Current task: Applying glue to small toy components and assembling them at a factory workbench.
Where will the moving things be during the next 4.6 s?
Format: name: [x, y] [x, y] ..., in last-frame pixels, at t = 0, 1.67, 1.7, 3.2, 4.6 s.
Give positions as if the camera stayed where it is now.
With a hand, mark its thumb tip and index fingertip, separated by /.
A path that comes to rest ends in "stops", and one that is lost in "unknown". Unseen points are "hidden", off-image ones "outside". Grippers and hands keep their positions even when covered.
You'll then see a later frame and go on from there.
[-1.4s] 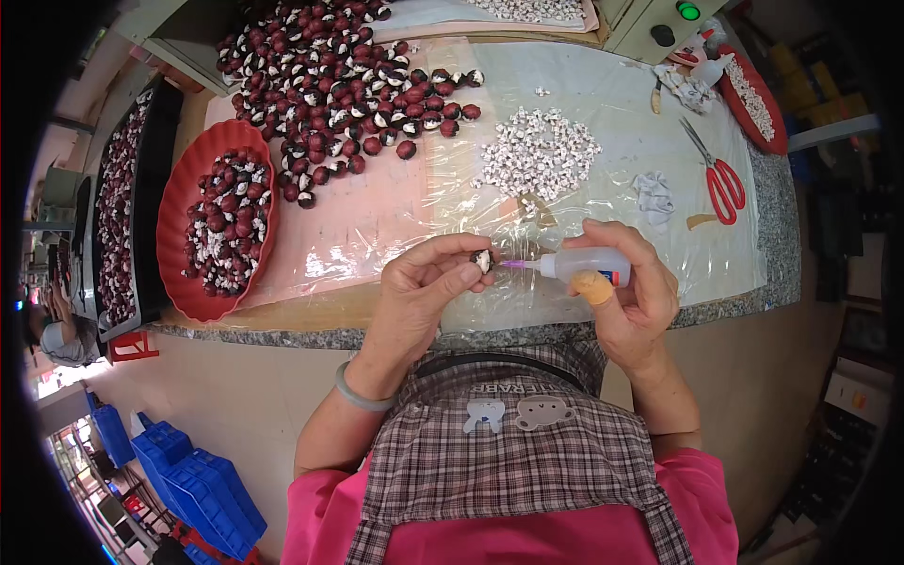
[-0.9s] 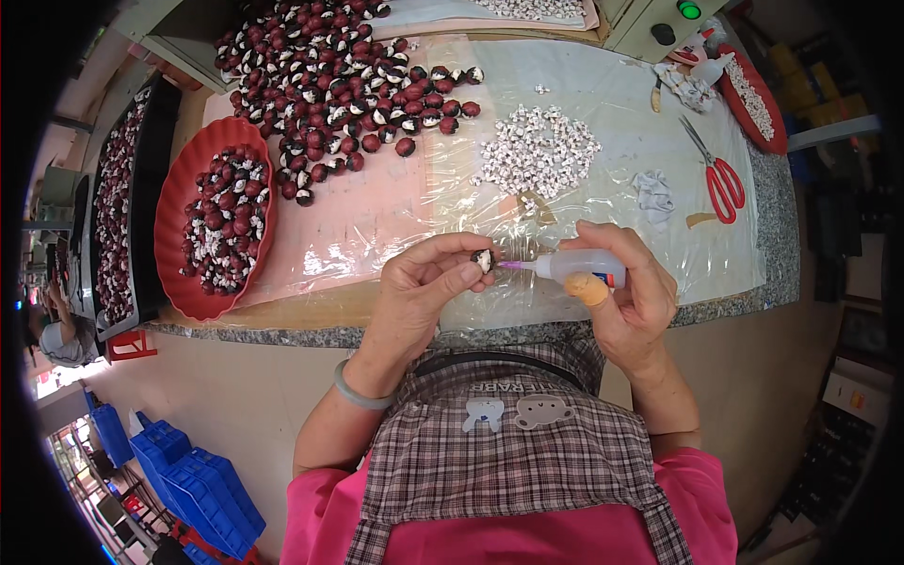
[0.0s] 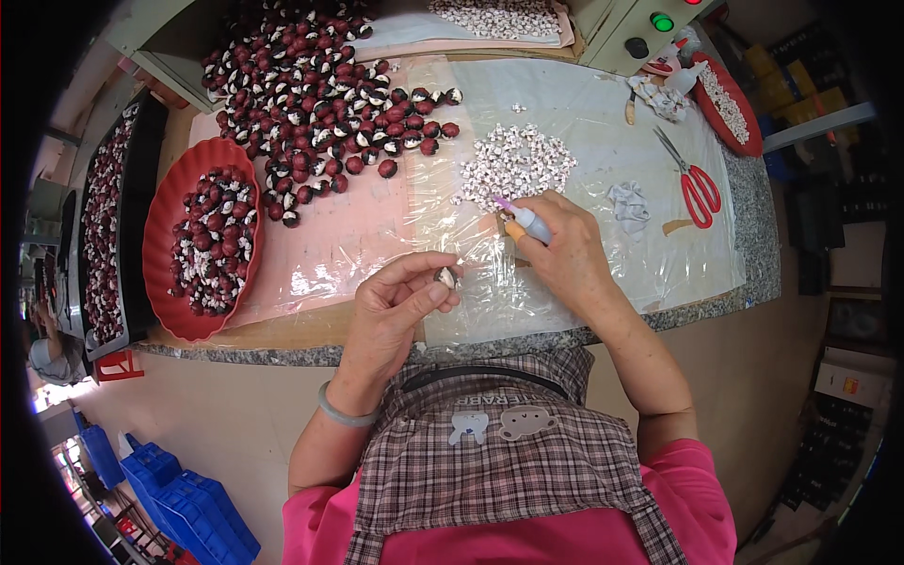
glue bottle with purple nozzle: [530, 223] [540, 274] [546, 273] [579, 257] [612, 225]
maroon, black and white toy ball: [446, 277] [444, 259] [430, 249] hidden hidden
maroon, black and white toy ball: [387, 168] [387, 168] [387, 168] [471, 267] [463, 266]
left hand: [441, 288]/[449, 256] [445, 274]/[452, 243] [431, 264]/[440, 233] [464, 268]/[478, 248] [457, 270]/[470, 248]
right hand: [516, 230]/[520, 211] [502, 285]/[496, 257] [506, 284]/[497, 249] [558, 274]/[580, 214] [597, 234]/[606, 189]

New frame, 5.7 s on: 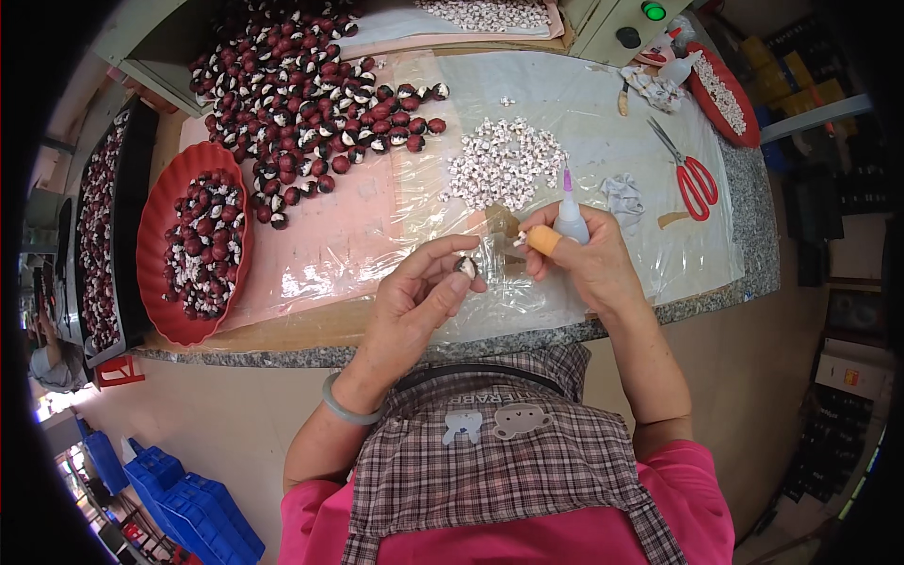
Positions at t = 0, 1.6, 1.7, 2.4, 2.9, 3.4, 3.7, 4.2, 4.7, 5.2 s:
glue bottle with purple nozzle: [571, 222] [565, 266] [564, 266] [579, 249] [572, 268] [570, 270] [608, 220] [583, 187] [567, 189] [576, 195]
maroon, black and white toy ball: [415, 143] [416, 142] [412, 144] [458, 263] [464, 268] [466, 268] [458, 266] [449, 269] [453, 271] [456, 272]
left hand: [466, 275]/[476, 246] [414, 156]/[415, 129] [413, 156]/[410, 132] [450, 267]/[463, 240] [458, 272]/[471, 246] [460, 272]/[474, 249] [449, 270]/[461, 250] [444, 276]/[452, 250] [450, 278]/[457, 250] [453, 278]/[461, 254]
right hand: [534, 230]/[526, 231] [527, 269]/[521, 252] [525, 272]/[523, 251] [562, 256]/[574, 207] [563, 274]/[575, 214] [549, 279]/[570, 220] [591, 232]/[607, 190] [570, 189]/[573, 173] [557, 195]/[564, 176] [549, 210]/[549, 205]

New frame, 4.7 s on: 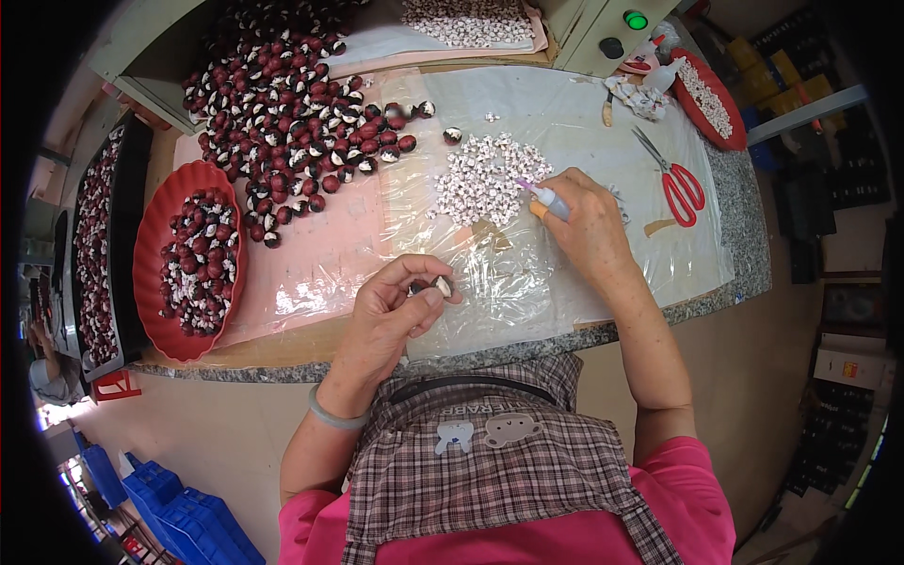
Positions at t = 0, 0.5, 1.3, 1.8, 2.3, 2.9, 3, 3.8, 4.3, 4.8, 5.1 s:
glue bottle with purple nozzle: [552, 202] [560, 207] [532, 279] [525, 303] [528, 296] [560, 275] [564, 274] [555, 280] [562, 278] [551, 256] [549, 264]
maroon, black and white toy ball: [441, 287] [444, 286] [462, 289] [462, 292] [453, 295] hidden hidden hidden hidden hidden hidden
maroon, black and white toy ball: [452, 136] [452, 136] [452, 136] [452, 136] [452, 136] [452, 136] [452, 136] [452, 136] [435, 167] [437, 279] [443, 290]
tiny white toy part: hidden [528, 229] [471, 288] [471, 291] [469, 292] hidden hidden hidden hidden hidden hidden
left hand: [439, 294]/[445, 266] [441, 293]/[449, 269] [467, 302]/[474, 274] [468, 303]/[475, 277] [461, 305]/[465, 277] [231, 244]/[231, 208] [227, 245]/[222, 211] [410, 163]/[424, 138] [440, 181]/[434, 157] [432, 290]/[439, 261] [437, 299]/[443, 270]
right hand: [542, 208]/[550, 189] [535, 224]/[535, 218] [490, 285]/[489, 279] [483, 296]/[488, 292] [484, 295]/[483, 280] [519, 276]/[517, 260] [524, 275]/[522, 259] [516, 282]/[513, 266] [529, 282]/[539, 250] [531, 269]/[546, 228] [530, 283]/[554, 223]

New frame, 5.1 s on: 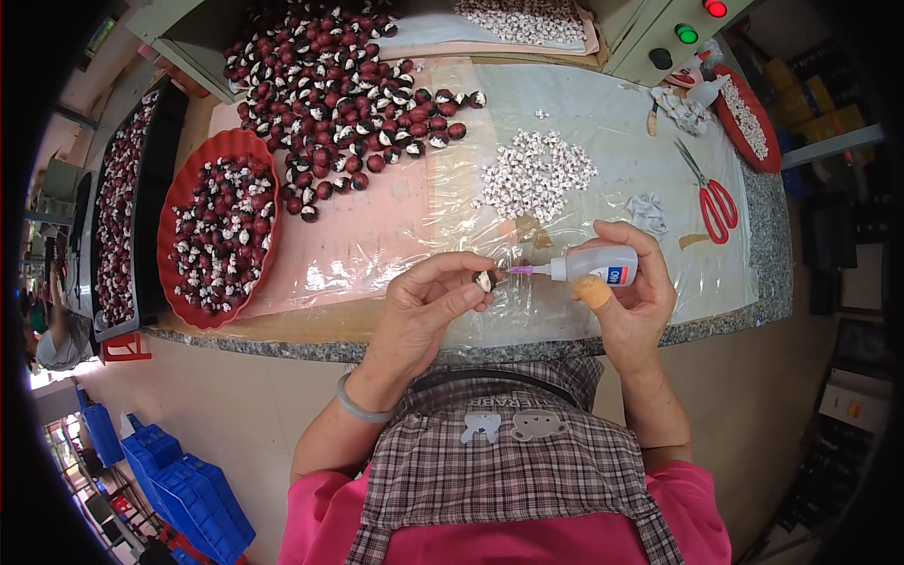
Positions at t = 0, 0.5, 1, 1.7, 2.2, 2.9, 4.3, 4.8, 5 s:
glue bottle with purple nozzle: [593, 266] [588, 285] [582, 290] [618, 226] [570, 240] [597, 258] [577, 287] [585, 273] [610, 278]
maroon, black and white toy ball: [484, 281] [485, 286] [489, 286] [486, 281] [485, 280] [481, 275] [510, 299] [492, 264] [456, 254]
tiny white toy part: hidden hidden hidden hidden hidden [554, 278] [530, 293] [560, 308] [560, 308]
left hand: [478, 290]/[486, 261] [484, 298]/[489, 268] [486, 298]/[494, 270] [480, 292]/[486, 267] [478, 290]/[487, 264] [473, 282]/[489, 256] [508, 309]/[519, 282] [489, 271]/[496, 245] [453, 263]/[459, 235]
right hand: [573, 282]/[600, 225] [586, 291]/[603, 230] [567, 300]/[589, 242] [583, 229]/[591, 212] [559, 248]/[552, 229] [573, 260]/[572, 245] [545, 298]/[541, 289] [553, 269]/[552, 251] [578, 282]/[577, 265]

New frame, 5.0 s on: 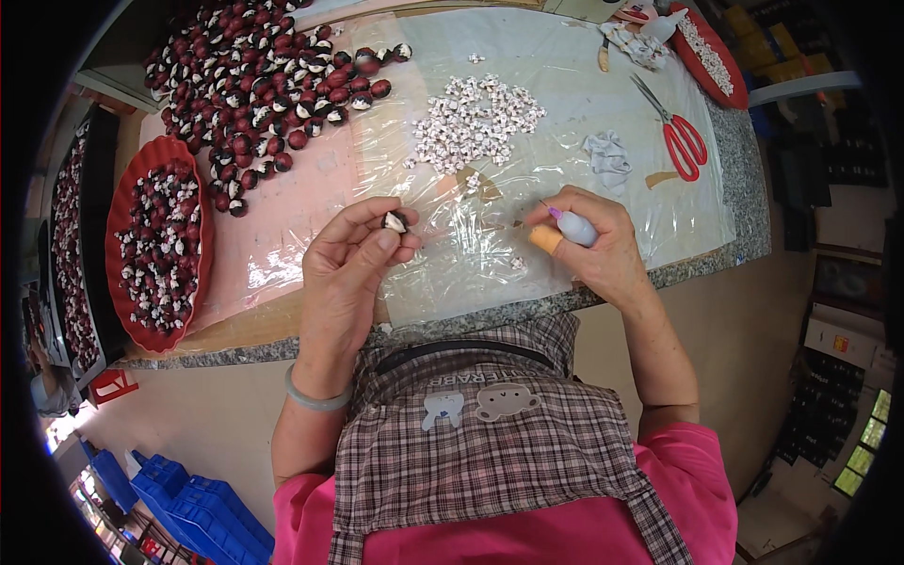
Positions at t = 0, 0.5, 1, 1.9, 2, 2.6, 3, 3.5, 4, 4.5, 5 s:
glue bottle with purple nozzle: [573, 227] [528, 270] [565, 254] [528, 283] [526, 283] [548, 259] [550, 257] [560, 246] [551, 223] [560, 229] [546, 240]
maroon, black and white toy ball: [395, 222] [397, 224] [455, 264] [464, 273] [463, 274] hidden hidden hidden hidden hidden hidden
maroon, black and white toy ball: [360, 100] [360, 100] [360, 100] [360, 100] [360, 100] [360, 100] [360, 100] [345, 122] [375, 180] [434, 245] [435, 247]
tiny white toy part: [517, 261] [511, 263] [505, 265] [470, 272] [469, 272] hidden hidden hidden hidden hidden hidden
left hand: [392, 232]/[396, 201] [393, 237]/[396, 203] [446, 274]/[455, 237] [467, 283]/[470, 255] [466, 282]/[470, 254] [325, 167]/[335, 148] [341, 129]/[349, 109] [339, 135]/[346, 115] [375, 180]/[387, 163] [425, 251]/[438, 221] [425, 252]/[441, 224]
right hand: [538, 236]/[535, 217] [517, 277]/[524, 255] [517, 269]/[519, 255] [484, 281]/[485, 271] [483, 282]/[484, 271] [503, 267]/[501, 236] [506, 263]/[502, 238] [515, 259]/[513, 226] [540, 230]/[539, 195] [555, 240]/[567, 174] [539, 246]/[550, 182]

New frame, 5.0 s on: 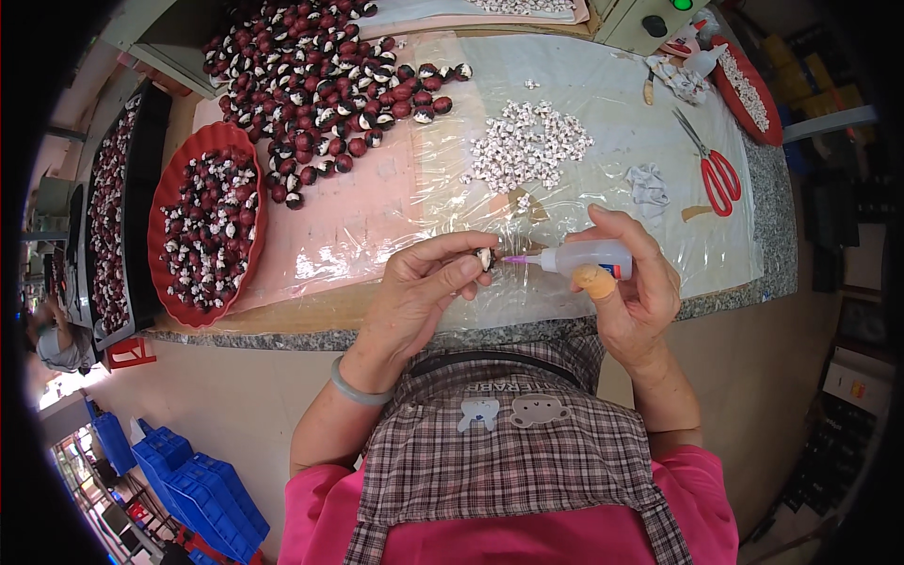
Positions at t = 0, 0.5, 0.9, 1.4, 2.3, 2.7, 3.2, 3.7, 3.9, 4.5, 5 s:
glue bottle with purple nozzle: [586, 260] [579, 265] [617, 224] [544, 213] [567, 233] [558, 261] [550, 282] [578, 258] [579, 260] [570, 250] [576, 236]
maroon, black and white toy ball: [483, 258] [485, 261] [475, 257] [453, 257] [481, 263] [492, 270] [483, 270] hidden hidden hidden hidden
maroon, black and white toy ball: [294, 201] [294, 201] [294, 201] [294, 201] [294, 201] [294, 201] [294, 201] [294, 201] [291, 199] [395, 229] [448, 252]
tiny white toy part: [524, 202] [524, 202] [524, 202] [520, 220] [512, 253] [500, 269] [493, 268] hidden hidden hidden hidden
left hand: [473, 262]/[489, 238] [476, 264]/[492, 239] [466, 262]/[479, 234] [446, 268]/[458, 233] [481, 272]/[491, 240] [493, 283]/[500, 254] [488, 282]/[495, 254] [236, 203]/[244, 166] [288, 210]/[290, 193] [386, 238]/[393, 217] [439, 260]/[450, 231]
right hand: [579, 265]/[594, 207] [560, 278]/[582, 217] [598, 237]/[617, 200] [530, 219]/[539, 200] [526, 249]/[521, 242] [516, 273]/[518, 266] [508, 274]/[508, 266] [536, 264]/[533, 244] [537, 264]/[535, 247] [550, 257]/[562, 224] [554, 254]/[574, 202]

